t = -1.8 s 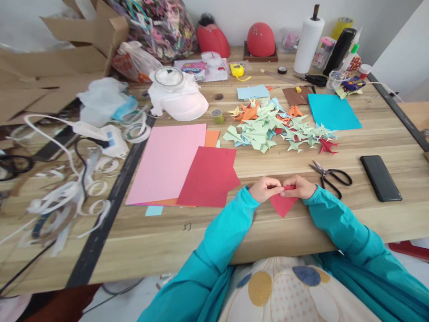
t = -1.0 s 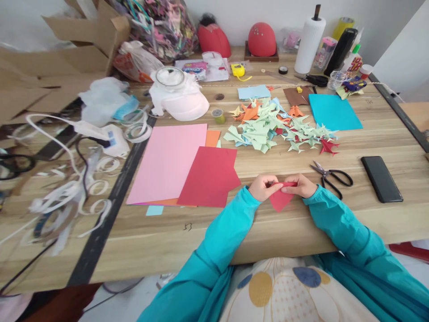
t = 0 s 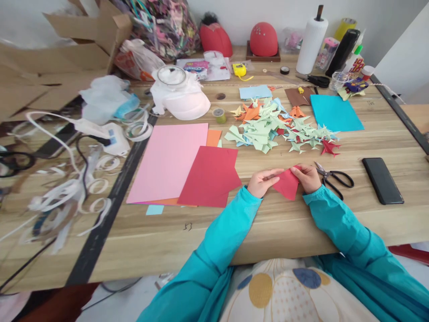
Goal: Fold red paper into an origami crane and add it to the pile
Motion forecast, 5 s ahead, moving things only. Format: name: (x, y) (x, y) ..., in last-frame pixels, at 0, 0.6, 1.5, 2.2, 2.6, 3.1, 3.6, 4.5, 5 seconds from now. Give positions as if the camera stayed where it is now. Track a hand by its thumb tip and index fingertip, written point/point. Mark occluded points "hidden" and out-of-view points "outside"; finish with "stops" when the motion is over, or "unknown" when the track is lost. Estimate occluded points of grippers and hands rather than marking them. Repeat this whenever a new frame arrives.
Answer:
small folded red paper: (287, 183) (282, 165) (281, 163) (283, 166) stops
left hand: (281, 178)/(284, 172) (274, 170)/(273, 163) (281, 177)/(278, 175) (285, 177)/(279, 177) (284, 175)/(278, 178) (285, 177)/(279, 178) (283, 175)/(275, 175) (284, 175)/(279, 182) (287, 179)/(281, 184)
right hand: (292, 169)/(291, 173) (285, 179)/(286, 161) (286, 179)/(285, 173) (283, 177)/(284, 178) (283, 176)/(285, 177) (283, 176)/(285, 177) (286, 175)/(292, 159) (284, 173)/(286, 181) (285, 172)/(286, 181)

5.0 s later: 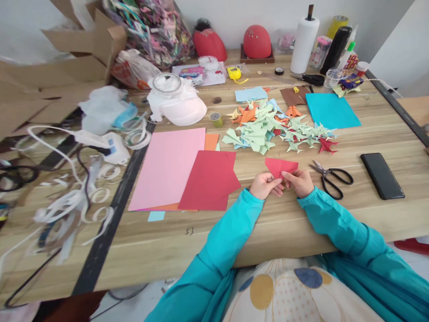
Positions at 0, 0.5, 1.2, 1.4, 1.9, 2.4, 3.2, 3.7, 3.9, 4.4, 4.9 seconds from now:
right hand: (283, 172)/(285, 181) (280, 177)/(284, 184) (282, 176)/(285, 182) (281, 176)/(285, 183) (284, 172)/(283, 181) (282, 176)/(283, 182) (281, 176)/(283, 183) (283, 174)/(283, 182) (284, 171)/(283, 183) (292, 166)/(285, 181) (281, 178)/(282, 183)

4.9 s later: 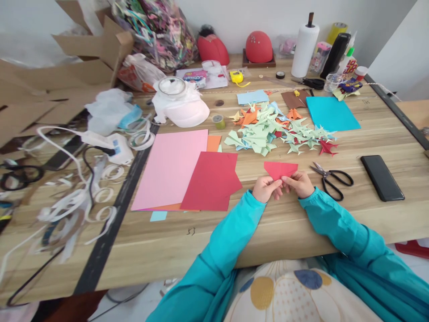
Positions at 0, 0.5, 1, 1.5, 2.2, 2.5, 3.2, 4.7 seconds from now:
small folded red paper: (280, 170) (283, 167) (283, 170) (282, 183) (275, 186) (276, 188) (277, 186) (283, 195)
left hand: (284, 181)/(281, 187) (281, 176)/(281, 184) (283, 180)/(278, 187) (275, 174)/(273, 180) (280, 174)/(276, 179) (281, 174)/(276, 182) (278, 173)/(272, 181) (282, 183)/(273, 188)
right hand: (282, 179)/(283, 184) (284, 175)/(286, 184) (288, 171)/(286, 173) (288, 171)/(283, 169) (274, 178)/(277, 182) (273, 182)/(283, 185) (272, 184)/(282, 188) (278, 179)/(285, 188)

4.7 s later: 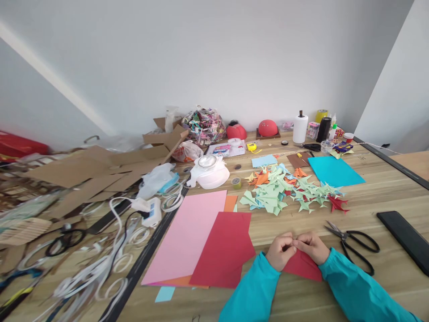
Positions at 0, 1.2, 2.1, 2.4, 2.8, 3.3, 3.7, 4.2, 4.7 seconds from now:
small folded red paper: (301, 264) (305, 255) (291, 250) (292, 252) (291, 250) (292, 251) (290, 246) (293, 253) (291, 251)
left hand: (298, 248)/(289, 254) (297, 241)/(283, 252) (291, 236)/(289, 235) (293, 236)/(290, 241) (293, 234)/(288, 243) (293, 234)/(288, 242) (287, 229)/(282, 237) (293, 235)/(289, 242) (292, 233)/(288, 242)
right hand: (293, 243)/(302, 254) (298, 232)/(310, 243) (294, 241)/(298, 247) (293, 242)/(297, 248) (292, 243)/(294, 248) (291, 240)/(301, 248) (293, 238)/(309, 247) (290, 244)/(299, 249) (289, 243)/(305, 247)

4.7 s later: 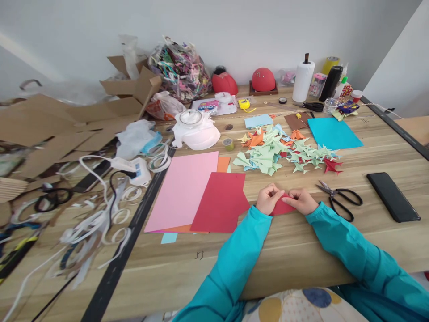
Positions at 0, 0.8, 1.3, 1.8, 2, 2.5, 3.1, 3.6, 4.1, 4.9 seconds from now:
small folded red paper: (283, 206) (282, 198) (292, 213) (291, 211) (292, 212) (292, 212) (291, 212) (294, 204) (297, 203) (294, 207)
left hand: (285, 191)/(281, 198) (280, 187)/(280, 194) (293, 206)/(284, 209) (293, 204)/(287, 208) (293, 204)/(286, 209) (293, 205)/(290, 209) (291, 200)/(287, 207) (285, 198)/(277, 205) (285, 200)/(278, 206) (291, 201)/(284, 207)
right hand: (282, 199)/(295, 202) (288, 191)/(291, 199) (285, 198)/(289, 206) (286, 197)/(290, 206) (287, 195)/(291, 205) (287, 195)/(292, 205) (286, 196)/(291, 205) (292, 190)/(299, 198) (294, 188)/(300, 198) (289, 196)/(292, 202)

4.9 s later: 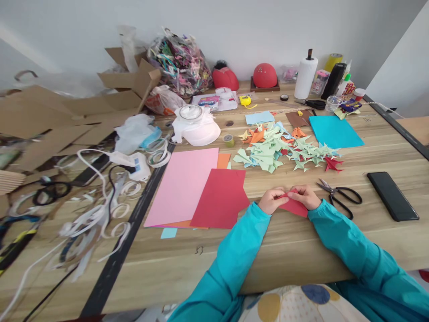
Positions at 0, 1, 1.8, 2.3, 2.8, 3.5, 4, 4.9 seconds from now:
small folded red paper: (294, 205) (292, 203) (291, 197) (285, 209) (284, 208) (282, 199) (284, 198) (286, 193)
left hand: (291, 198)/(284, 204) (290, 197)/(283, 201) (282, 192)/(271, 198) (288, 193)/(282, 200) (289, 193)/(282, 201) (280, 185)/(276, 195) (280, 186)/(277, 194) (283, 187)/(283, 187)
right hand: (289, 193)/(292, 200) (288, 195)/(288, 199) (291, 189)/(293, 193) (286, 201)/(290, 204) (283, 202)/(291, 207) (289, 189)/(290, 200) (291, 186)/(289, 197) (286, 193)/(289, 200)

